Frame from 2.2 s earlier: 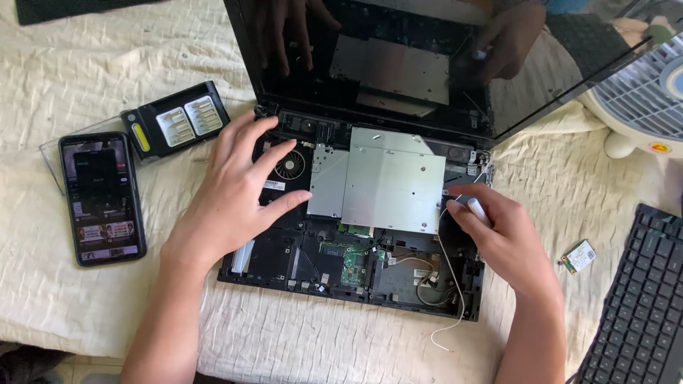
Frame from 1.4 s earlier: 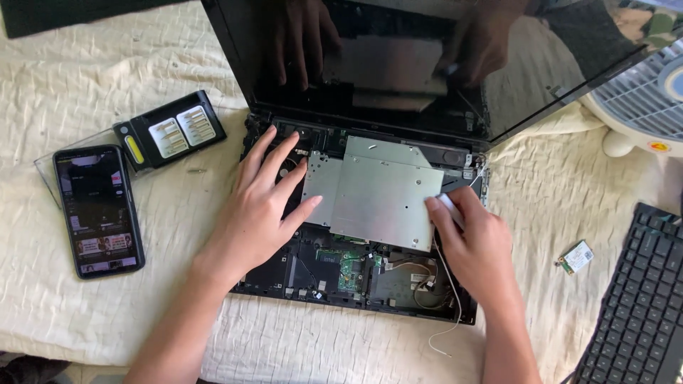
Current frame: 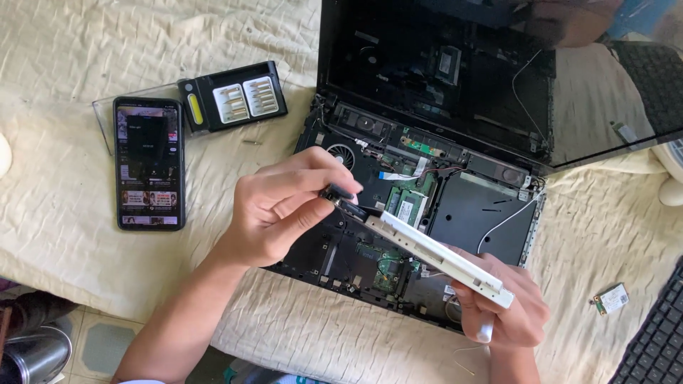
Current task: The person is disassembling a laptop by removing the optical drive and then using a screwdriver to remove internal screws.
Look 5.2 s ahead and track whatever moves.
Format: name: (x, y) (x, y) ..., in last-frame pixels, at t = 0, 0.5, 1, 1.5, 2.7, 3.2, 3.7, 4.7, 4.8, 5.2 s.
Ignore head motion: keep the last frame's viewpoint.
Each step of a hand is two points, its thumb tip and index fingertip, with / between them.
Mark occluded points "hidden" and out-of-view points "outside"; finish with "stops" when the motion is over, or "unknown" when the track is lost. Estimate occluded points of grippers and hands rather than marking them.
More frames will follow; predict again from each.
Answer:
silver optical drive: (424, 249) (413, 251) (439, 235) (540, 233) (581, 237) (577, 232) stops
small silver screwdriver: (486, 330) (478, 332) (520, 330) (680, 313) (657, 262) (658, 216) (370, 186) (331, 193) stops
left hand: (332, 204)/(354, 189) (327, 199)/(340, 215) (344, 203)/(355, 192) (382, 203)/(389, 157) (322, 130)/(333, 123) (297, 122)/(312, 116) (310, 132)/(324, 128) (325, 203)/(338, 186) (322, 206)/(336, 187) (325, 208)/(334, 193)
right hand: (465, 279)/(478, 298) (479, 326)/(479, 297) (496, 273)/(493, 300) (613, 265)/(645, 308) (642, 246)/(645, 254) outside/(639, 218) (366, 182)/(371, 180) (333, 203)/(332, 191) (329, 203)/(329, 192) (325, 204)/(327, 194)

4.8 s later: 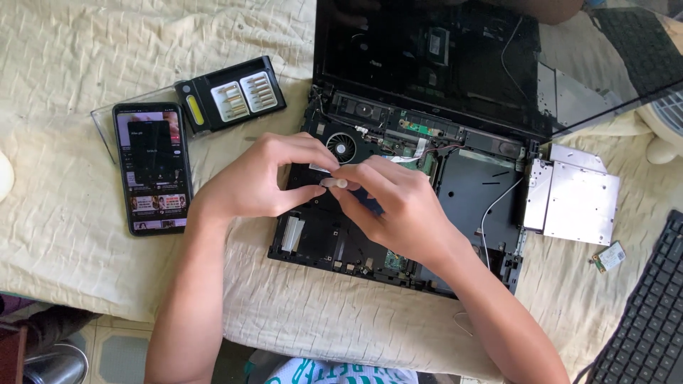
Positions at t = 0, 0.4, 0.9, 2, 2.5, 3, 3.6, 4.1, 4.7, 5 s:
small silver screwdriver: (335, 182) (335, 185) (334, 180) (335, 170) (321, 182) (321, 178) (322, 180) (326, 184) (313, 177) (321, 184)
left hand: (329, 194)/(341, 175) (332, 196)/(339, 181) (330, 191)/(334, 179) (329, 182)/(329, 182) (322, 190)/(331, 186) (324, 191)/(338, 175) (332, 191)/(322, 181) (326, 190)/(325, 182) (327, 188)/(326, 181) (323, 188)/(317, 182)
right hand: (336, 191)/(336, 180) (333, 192)/(334, 182) (322, 191)/(342, 174) (320, 170)/(344, 177) (317, 181)/(332, 192) (351, 179)/(332, 184) (311, 183)/(329, 180) (310, 191)/(332, 174) (320, 179)/(317, 187) (308, 189)/(335, 186)

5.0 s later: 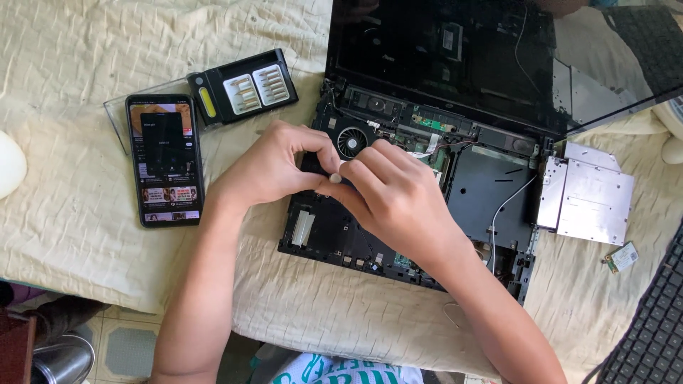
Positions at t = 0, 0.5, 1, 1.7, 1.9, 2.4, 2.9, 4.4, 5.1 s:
left hand: (335, 183)/(330, 177) (341, 187)/(352, 170) (353, 188)/(332, 172) (350, 190)/(341, 176) (338, 184)/(346, 176) (341, 191)/(353, 167) (349, 189)/(344, 176) (339, 187)/(339, 177) (337, 203)/(346, 193)
right hand: (322, 183)/(350, 181) (361, 174)/(326, 179) (334, 172)/(347, 179) (334, 179)/(338, 166) (358, 172)/(329, 177) (356, 162)/(333, 164) (330, 179)/(332, 168) (324, 185)/(335, 157) (330, 186)/(333, 185)

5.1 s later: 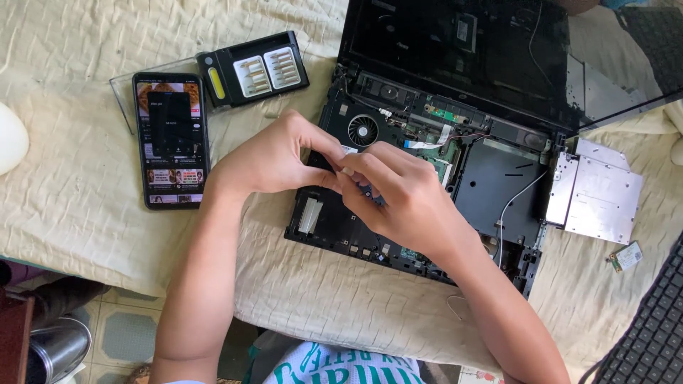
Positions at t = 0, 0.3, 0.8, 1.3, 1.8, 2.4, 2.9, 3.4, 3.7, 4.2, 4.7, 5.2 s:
small silver screwdriver: (348, 173) (346, 174) (343, 174) (344, 175) (339, 179) (343, 181) (340, 181) (343, 183) (332, 191) (345, 180) (341, 178) (338, 185)
left hand: (347, 191)/(357, 181) (349, 192)/(353, 185) (345, 190)/(359, 185) (344, 191)/(363, 182) (338, 195)/(357, 187) (338, 193)/(353, 187) (350, 198)/(346, 183) (352, 195)/(339, 188) (340, 206)/(370, 168) (362, 198)/(332, 181) (349, 199)/(370, 184) (350, 202)/(357, 183)
right hand: (342, 172)/(346, 171) (342, 176)/(343, 169) (334, 178)/(344, 173) (334, 181)/(353, 179) (326, 183)/(355, 192) (325, 195)/(352, 178) (357, 175)/(348, 188) (331, 181)/(369, 197) (336, 201)/(332, 200) (330, 181)/(358, 175) (353, 182)/(324, 176) (339, 188)/(318, 186)

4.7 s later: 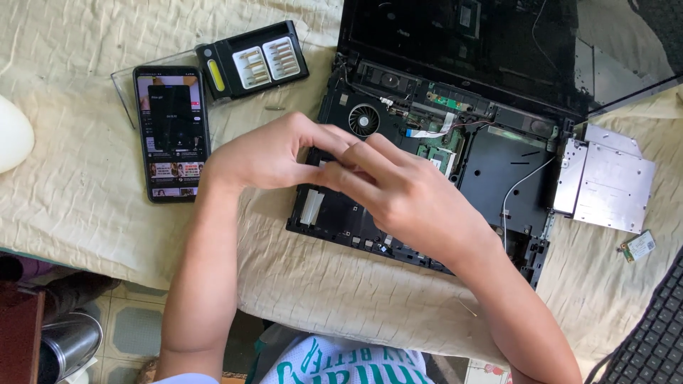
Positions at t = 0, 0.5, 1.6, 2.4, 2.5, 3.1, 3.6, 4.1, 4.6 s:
small silver screwdriver: (339, 165) (336, 171) (343, 164) (365, 168) (372, 166) (369, 169) (375, 177) (379, 181) (377, 183)
left hand: (349, 187)/(370, 171) (350, 190)/(358, 171) (356, 187)/(336, 167) (381, 200)/(386, 177) (385, 187)/(388, 180) (383, 184)/(385, 178) (377, 192)/(384, 185) (383, 196)/(391, 185) (378, 202)/(396, 184)
right hand: (353, 169)/(322, 163) (338, 175)/(316, 173) (344, 165)/(350, 171) (364, 168)/(371, 161) (374, 166)/(390, 172) (366, 170)/(391, 177) (363, 184)/(399, 194) (381, 192)/(378, 177) (408, 188)/(392, 189)

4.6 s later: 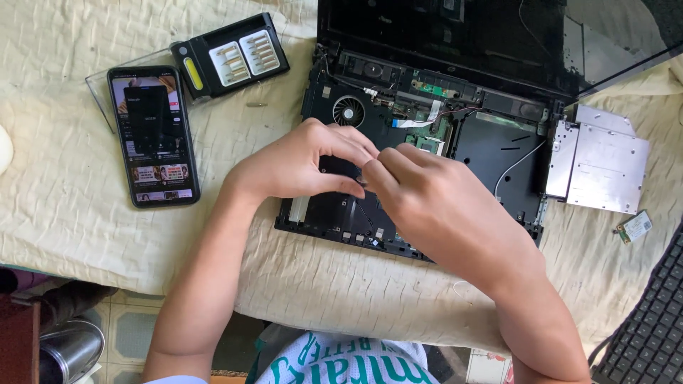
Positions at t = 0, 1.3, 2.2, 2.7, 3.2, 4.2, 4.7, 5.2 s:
small silver screwdriver: (363, 178) (365, 169) (368, 174) (365, 171) (365, 174) (344, 190) (336, 186) (343, 186)
left hand: (366, 197)/(383, 178) (374, 187)/(364, 178) (369, 186)/(364, 177) (371, 185)/(371, 175) (374, 190)/(376, 172) (343, 202)/(359, 192) (347, 199)/(354, 198) (348, 207)/(359, 194)
right hand: (395, 182)/(378, 183) (358, 175)/(394, 186) (392, 178)/(365, 188) (415, 178)/(373, 180) (373, 175)/(386, 183) (332, 198)/(357, 192) (340, 196)/(336, 203) (352, 201)/(330, 196)

